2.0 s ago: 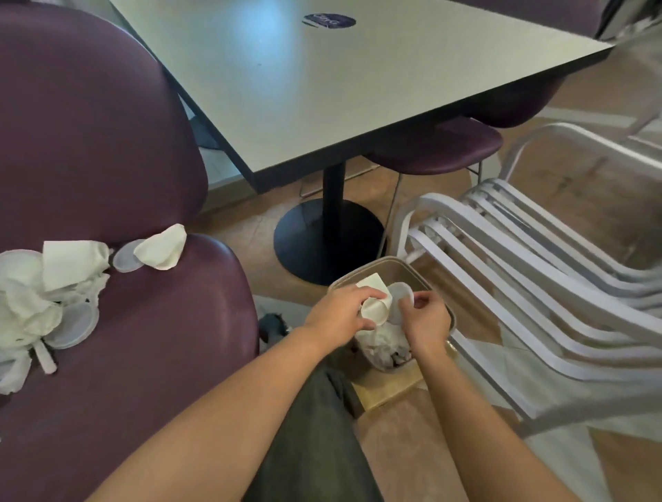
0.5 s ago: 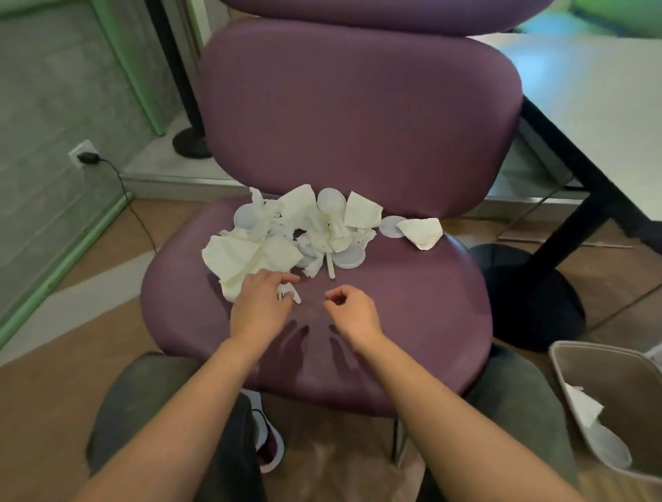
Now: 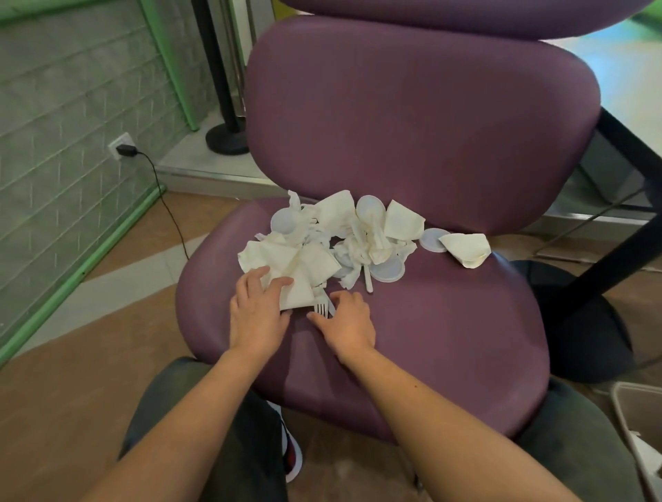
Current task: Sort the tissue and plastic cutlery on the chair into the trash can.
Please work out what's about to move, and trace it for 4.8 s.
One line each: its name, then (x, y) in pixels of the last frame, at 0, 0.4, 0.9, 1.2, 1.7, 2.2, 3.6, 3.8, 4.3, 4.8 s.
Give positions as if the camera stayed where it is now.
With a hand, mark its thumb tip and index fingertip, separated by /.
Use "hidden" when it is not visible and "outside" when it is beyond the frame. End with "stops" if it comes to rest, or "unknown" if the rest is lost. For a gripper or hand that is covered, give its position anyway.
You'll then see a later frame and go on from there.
white plastic fork: (322, 303) (343, 295) (460, 308) (574, 337) outside hidden hidden hidden hidden hidden
flattened white paper cup: (295, 289) (310, 278) (439, 295) (598, 335) outside outside stops
flattened white paper cup: (264, 258) (264, 258) (264, 258) (264, 258) (264, 258) (264, 258) (284, 265) (278, 263) (254, 275) (261, 302)
left hand: (285, 316)/(285, 283) (306, 293)/(302, 276) (410, 282)/(401, 277) (536, 321)/(527, 321) outside outside (294, 293)/(269, 245) (290, 288)/(262, 245) (276, 280)/(231, 276) (254, 288)/(230, 280)
right hand: (311, 312)/(332, 297) (354, 305)/(356, 305) (452, 347)/(457, 335) (564, 379)/(574, 350) outside outside (325, 311)/(322, 302) (319, 314)/(317, 308) (316, 316)/(319, 309) (310, 299)/(315, 300)

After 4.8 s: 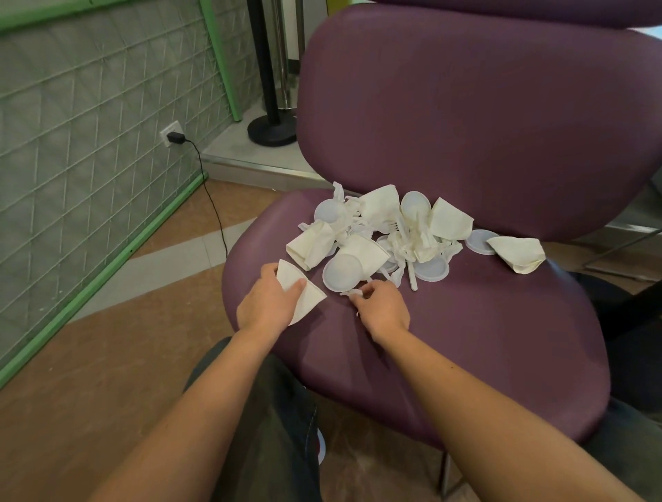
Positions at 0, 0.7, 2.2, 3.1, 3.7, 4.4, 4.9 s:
flattened white paper cup: (300, 291) (313, 294) outside outside outside stops
small tissue scrap: (354, 294) (374, 310) outside hidden hidden hidden hidden
round plastic lid: (342, 273) (342, 273) (342, 273) (342, 273) (342, 273) (366, 309) (340, 305)
left hand: (300, 276)/(275, 266) (312, 277)/(289, 268) outside outside (422, 317)/(426, 301) (373, 310)/(354, 295) (345, 301)/(328, 282)
right hand: (352, 292)/(356, 294) (360, 304)/(364, 306) outside outside (499, 347)/(485, 338) (406, 315)/(406, 309) (382, 301)/(382, 302)

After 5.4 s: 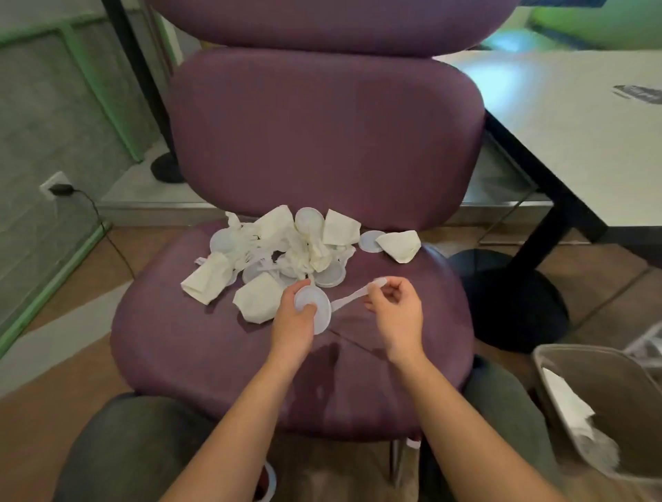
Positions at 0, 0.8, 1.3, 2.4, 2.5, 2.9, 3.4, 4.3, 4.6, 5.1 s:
round plastic lid: (313, 308) (596, 350) hidden hidden hidden hidden hidden hidden hidden hidden
white plastic utensil: (354, 296) (626, 368) hidden hidden hidden hidden hidden hidden hidden hidden
crumpled white tissue wad: (241, 238) (241, 238) (241, 238) (241, 238) (241, 238) (241, 238) (252, 233) (229, 222) (221, 227) (237, 219)
left hand: (310, 306)/(307, 281) (580, 347)/(589, 320) (621, 365)/(588, 338) (325, 259)/(328, 253) (301, 260)/(308, 252) (249, 252)/(236, 236) (237, 214)/(239, 202) (207, 207)/(208, 207) (195, 214)/(197, 212) (199, 214)/(200, 208)
right hand: (371, 286)/(375, 285) (652, 336)/(654, 337) (629, 373)/(623, 370) (353, 281)/(347, 275) (330, 276)/(324, 271) (281, 265)/(273, 262) (234, 246)/(244, 220) (245, 219)/(236, 213) (235, 209)/(241, 216) (231, 194)/(231, 201)

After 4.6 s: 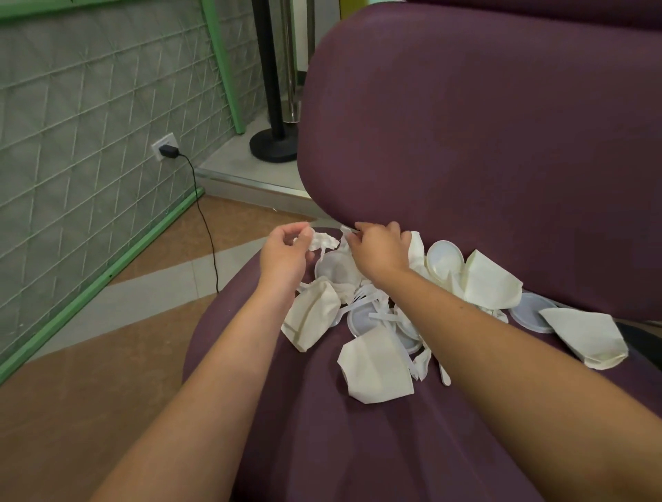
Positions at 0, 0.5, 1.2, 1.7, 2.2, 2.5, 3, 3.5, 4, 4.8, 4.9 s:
crumpled white tissue wad: (324, 241) (347, 237) (361, 234) (332, 240) (311, 238) (335, 255) (383, 238) (360, 277) (385, 287) (390, 276) (392, 274)
left hand: (307, 228)/(308, 225) (312, 230)/(314, 221) (353, 225)/(347, 236) (334, 222)/(346, 221) (327, 228)/(326, 233) (368, 272)/(359, 261) (381, 237)/(385, 244) (340, 269)/(372, 256) (387, 232)/(404, 278) (395, 248)/(421, 273) (392, 246)/(418, 273)
right hand: (352, 228)/(354, 235) (357, 209)/(355, 220) (358, 230)/(358, 216) (340, 244)/(338, 234) (343, 289)/(333, 282) (366, 255)/(360, 255) (376, 268)/(366, 255) (393, 300)/(383, 295) (399, 251)/(404, 246) (402, 271)/(386, 262) (405, 268)/(395, 251)

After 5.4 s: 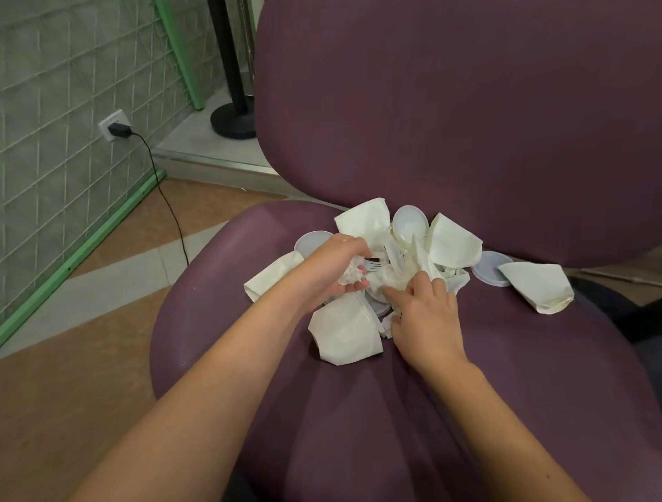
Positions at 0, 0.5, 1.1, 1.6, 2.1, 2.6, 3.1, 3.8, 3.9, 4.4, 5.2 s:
crumpled white tissue wad: (353, 273) (358, 278) (364, 280) (392, 272) (483, 300) outside outside outside outside stops
left hand: (372, 252)/(367, 250) (378, 243)/(388, 247) (370, 262)/(391, 250) (405, 245)/(404, 252) (462, 281)/(483, 292) outside outside outside outside outside (436, 325)/(449, 315)
right hand: (408, 327)/(389, 298) (404, 288)/(397, 281) (404, 292)/(404, 276) (405, 273)/(398, 260) (466, 297)/(468, 285) outside outside outside outside outside (493, 353)/(479, 333)

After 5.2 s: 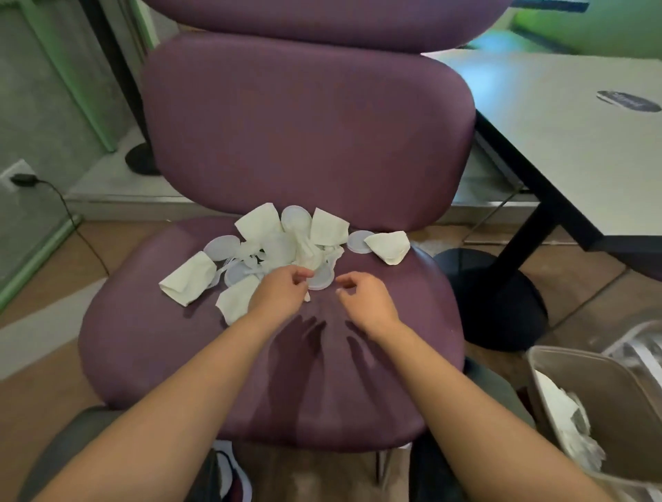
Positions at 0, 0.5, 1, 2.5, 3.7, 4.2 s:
crumpled white tissue scraps: (279, 272) (279, 272) (265, 267) (263, 257) (291, 256) (292, 260)
left hand: (304, 280)/(314, 273) (255, 277)/(267, 270) (264, 250)/(258, 273) (263, 250)/(275, 242) (287, 247)/(298, 250) (293, 256)/(304, 254)
right hand: (341, 289)/(335, 281) (292, 277)/(294, 264) (272, 262)/(270, 256) (270, 261)/(269, 253) (319, 257)/(317, 256) (294, 266)/(301, 267)

